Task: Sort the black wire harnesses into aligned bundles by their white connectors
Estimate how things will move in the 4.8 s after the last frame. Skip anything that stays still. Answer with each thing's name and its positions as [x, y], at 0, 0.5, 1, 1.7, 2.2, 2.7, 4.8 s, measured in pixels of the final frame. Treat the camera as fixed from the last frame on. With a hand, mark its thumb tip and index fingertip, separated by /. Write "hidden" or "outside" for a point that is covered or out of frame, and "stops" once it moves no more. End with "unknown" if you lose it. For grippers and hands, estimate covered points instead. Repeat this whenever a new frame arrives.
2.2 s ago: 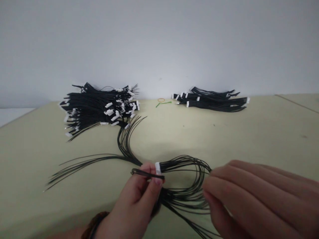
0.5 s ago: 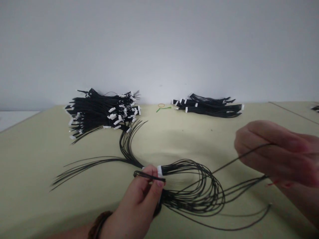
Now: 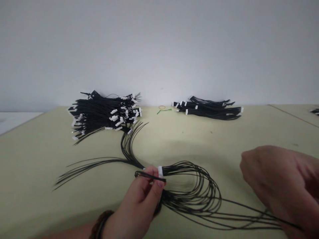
black wire harness with white connectors: [188, 189] [190, 190] [187, 207] [184, 179] [177, 189] [183, 194] [179, 197]
left hand: [165, 176]/[166, 182] [166, 177]/[165, 186] [172, 185]/[174, 193] [164, 187]/[168, 192] [170, 190]/[171, 200] [169, 195]/[169, 206] [171, 202]/[175, 213]

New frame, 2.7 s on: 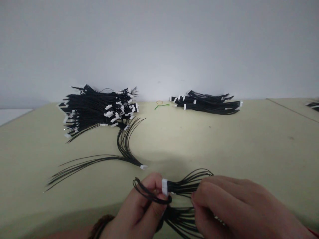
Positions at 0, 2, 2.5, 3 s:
black wire harness with white connectors: [182, 193] [178, 195] [176, 174] [180, 176]
left hand: [167, 194]/[167, 205] [170, 201]/[174, 212] [159, 164]/[159, 170] [158, 171]/[163, 176]
right hand: [203, 200]/[207, 218] [199, 202]/[197, 217] [199, 184]/[192, 185] [210, 212]/[204, 223]

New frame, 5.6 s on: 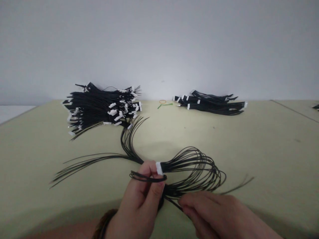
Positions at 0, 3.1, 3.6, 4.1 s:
black wire harness with white connectors: [187, 176] [197, 188] [196, 187] [200, 187]
left hand: [163, 175]/[166, 175] [166, 173]/[168, 178] [167, 172]/[168, 181] [168, 174]/[171, 180]

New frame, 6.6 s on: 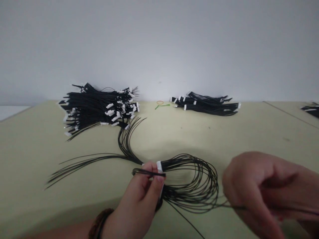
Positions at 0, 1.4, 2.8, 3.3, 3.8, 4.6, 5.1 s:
black wire harness with white connectors: [187, 184] [183, 191] [180, 192] [180, 175] [188, 182] [180, 189] [180, 191]
left hand: [164, 173]/[168, 176] [172, 199]/[175, 206] [170, 182]/[175, 190] [160, 168]/[162, 174] [162, 174]/[165, 179] [166, 196]/[169, 206] [170, 197]/[171, 208]
right hand: [249, 193]/[246, 209] [195, 202]/[198, 222] [201, 192]/[186, 182] [210, 207]/[196, 213] [309, 146]/[276, 178] [204, 199]/[194, 205] [204, 201]/[194, 211]

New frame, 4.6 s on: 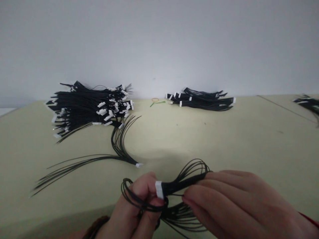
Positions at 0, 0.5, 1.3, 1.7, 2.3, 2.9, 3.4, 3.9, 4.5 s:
black wire harness with white connectors: [174, 189] [175, 191] [172, 171] [174, 172] [175, 190] [176, 190] [175, 195] [188, 203] hidden
left hand: [160, 198]/[163, 208] [165, 198]/[165, 210] [152, 163]/[152, 169] [152, 167]/[153, 174] [160, 197]/[165, 206] [166, 198]/[171, 207] [170, 202]/[171, 214] [170, 192]/[173, 193] unknown
right hand: [198, 200]/[190, 206] [199, 202]/[189, 212] [192, 220]/[194, 221] [250, 116]/[237, 120] [200, 201]/[199, 212] [195, 203]/[194, 211] [185, 205]/[188, 218] [190, 181]/[188, 185] unknown

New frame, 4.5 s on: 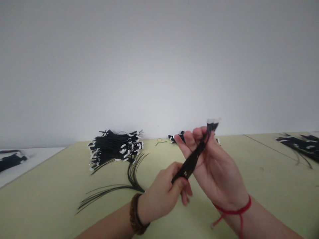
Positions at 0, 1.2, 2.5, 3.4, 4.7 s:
black wire harness with white connectors: [189, 165] [197, 163] hidden hidden hidden
black wire harness with splayed loose ends: [130, 183] [130, 183] [166, 160] [172, 165] [199, 123]
left hand: [189, 179]/[191, 172] [183, 232]/[179, 223] [141, 164]/[143, 156] [144, 156]/[145, 155] unknown
right hand: [204, 133]/[195, 134] [186, 158]/[185, 167] [175, 153]/[172, 153] [174, 148]/[173, 152] [236, 100]/[232, 101]

